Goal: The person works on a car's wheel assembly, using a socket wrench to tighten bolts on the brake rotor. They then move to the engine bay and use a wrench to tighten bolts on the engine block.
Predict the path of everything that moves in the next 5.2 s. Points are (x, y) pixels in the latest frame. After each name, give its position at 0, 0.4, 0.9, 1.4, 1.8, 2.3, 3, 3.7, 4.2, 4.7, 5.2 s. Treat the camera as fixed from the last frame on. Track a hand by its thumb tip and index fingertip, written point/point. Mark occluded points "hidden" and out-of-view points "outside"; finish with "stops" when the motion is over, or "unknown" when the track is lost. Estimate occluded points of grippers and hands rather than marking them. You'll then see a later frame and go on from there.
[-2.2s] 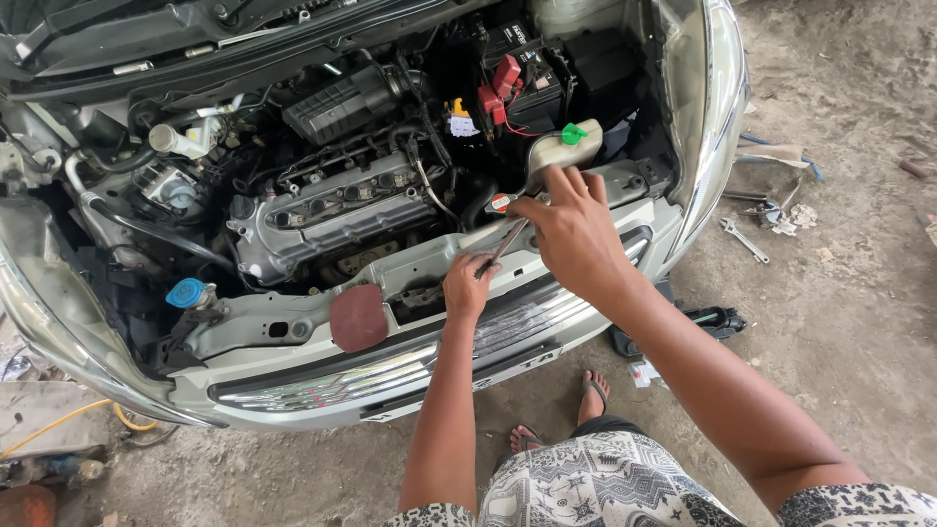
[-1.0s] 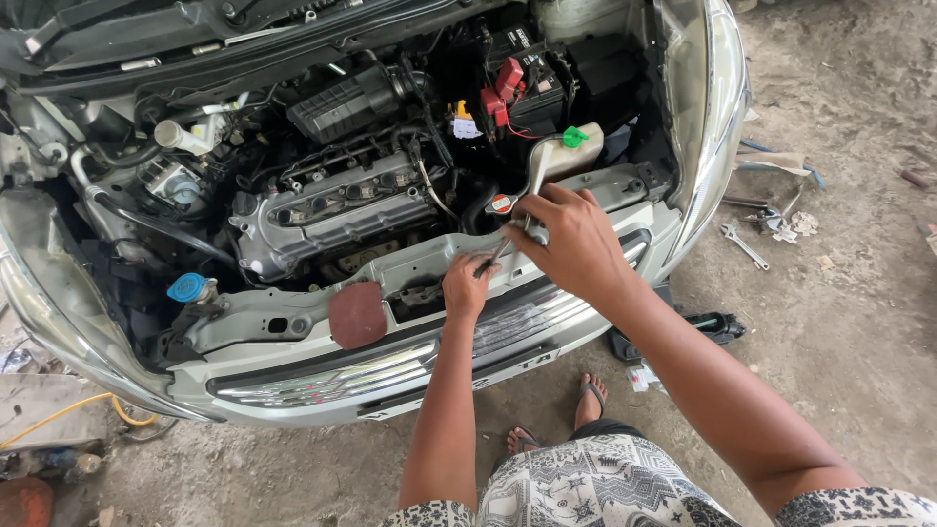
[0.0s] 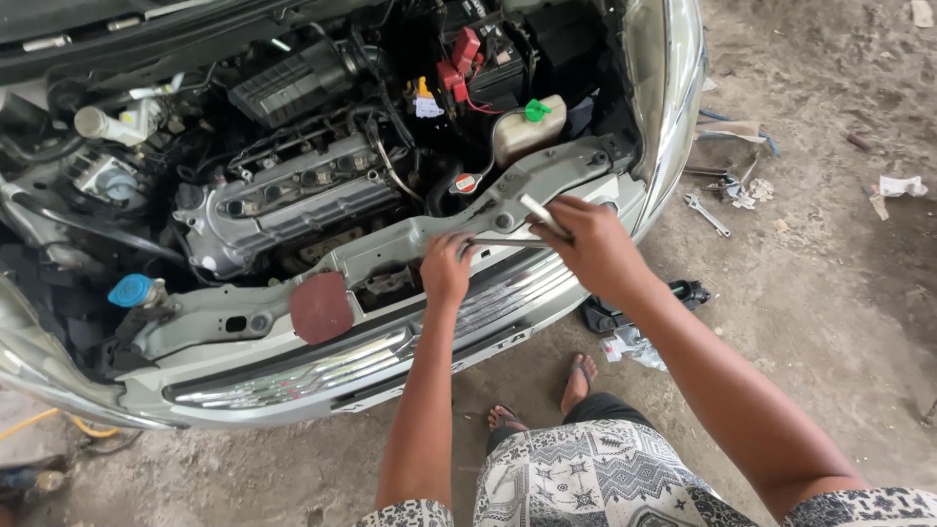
metal T-handle socket wrench: (524, 242) (573, 202) (593, 187) (595, 161) (609, 169) (424, 243) (393, 252) (398, 254) (394, 249) (399, 248) (509, 234)
reddish-brown sandpaper piece: (321, 307) (321, 307) (321, 307) (321, 307) (321, 307) (317, 299) (296, 315) (300, 316) (300, 320) (313, 304) (469, 266)
left hand: (479, 243)/(473, 237) (529, 219)/(521, 217) (529, 215)/(516, 216) (529, 214)/(518, 215) (511, 233)/(508, 217) (328, 302)/(300, 297) (289, 317)/(247, 315) (287, 322)/(251, 321) (287, 325)/(257, 332) (302, 301)/(272, 304) (477, 267)/(456, 254)
right hand: (536, 230)/(536, 227) (616, 197)/(612, 185) (645, 164)/(637, 164) (634, 153)/(618, 131) (644, 132)/(647, 148) (478, 216)/(472, 230) (440, 232)/(452, 230) (451, 248)/(458, 222) (451, 249)/(456, 209) (429, 251)/(429, 247) (531, 249)/(527, 246)

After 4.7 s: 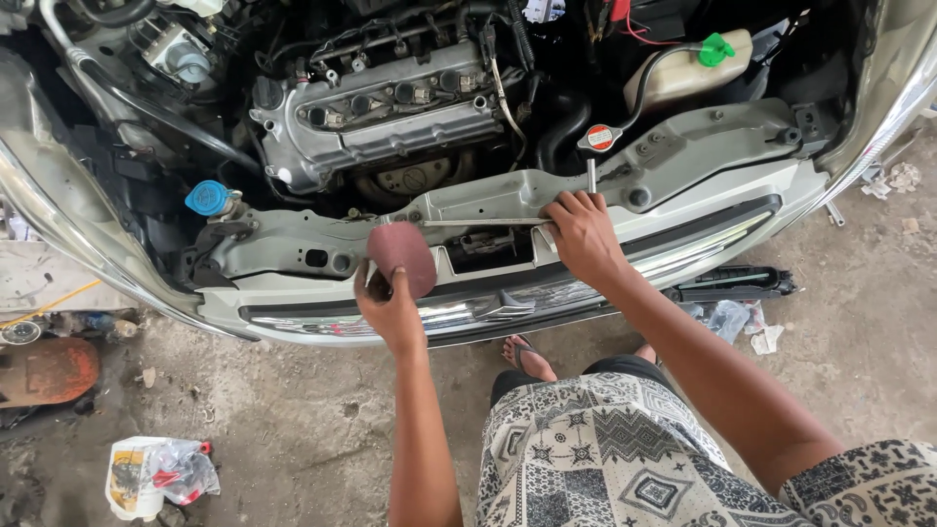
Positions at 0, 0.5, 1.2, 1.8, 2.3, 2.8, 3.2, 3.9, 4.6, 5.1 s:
metal T-handle socket wrench: (520, 221) (682, 248) (851, 395) (749, 445) (715, 440) (773, 469) (851, 508) hidden hidden hidden
reddish-brown sandpaper piece: (403, 258) (604, 254) (787, 380) (725, 456) (703, 475) (747, 470) (854, 438) outside (719, 135) (558, 208)
left hand: (402, 266)/(366, 260) (617, 270)/(588, 243) (808, 401)/(787, 384) (746, 478)/(719, 459) (727, 495)/(694, 475) (773, 493)/(751, 469) (881, 463)/(838, 429) outside (687, 164)/(661, 136) (529, 254)/(517, 239)
right hand: (545, 223)/(546, 219) (690, 261)/(683, 254) (856, 399)/(854, 392) (749, 444)/(750, 438) (719, 442)/(717, 427) (781, 472)/(768, 445) (879, 455)/(862, 429) outside (734, 152)/(715, 138) (569, 234)/(555, 220)

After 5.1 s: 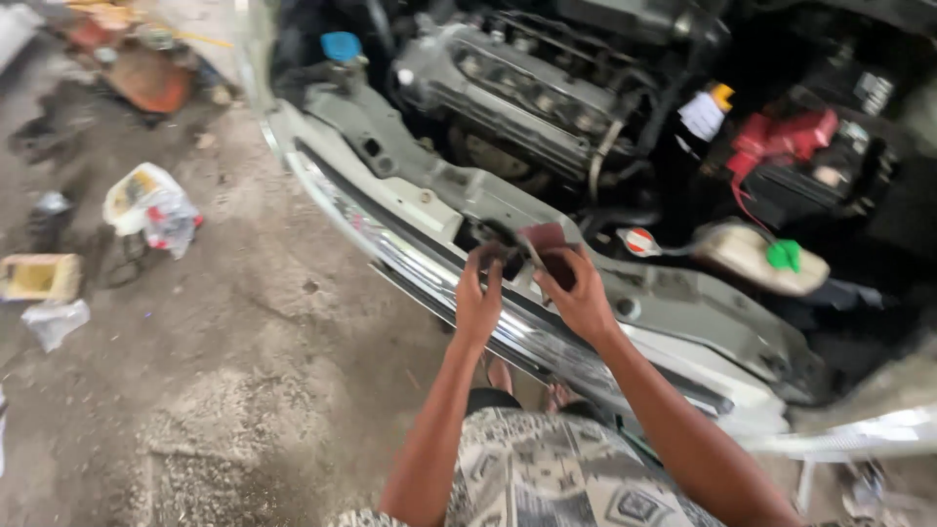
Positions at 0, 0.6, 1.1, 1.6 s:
reddish-brown sandpaper piece: (546, 249) (395, 172) (400, 154) (556, 223)
left hand: (495, 260)/(499, 244) (317, 161)/(314, 150) (289, 93)/(292, 90) (523, 232)/(512, 226)
right hand: (532, 269)/(537, 255) (388, 194)/(395, 178) (385, 171)/(402, 160) (538, 262)/(551, 261)

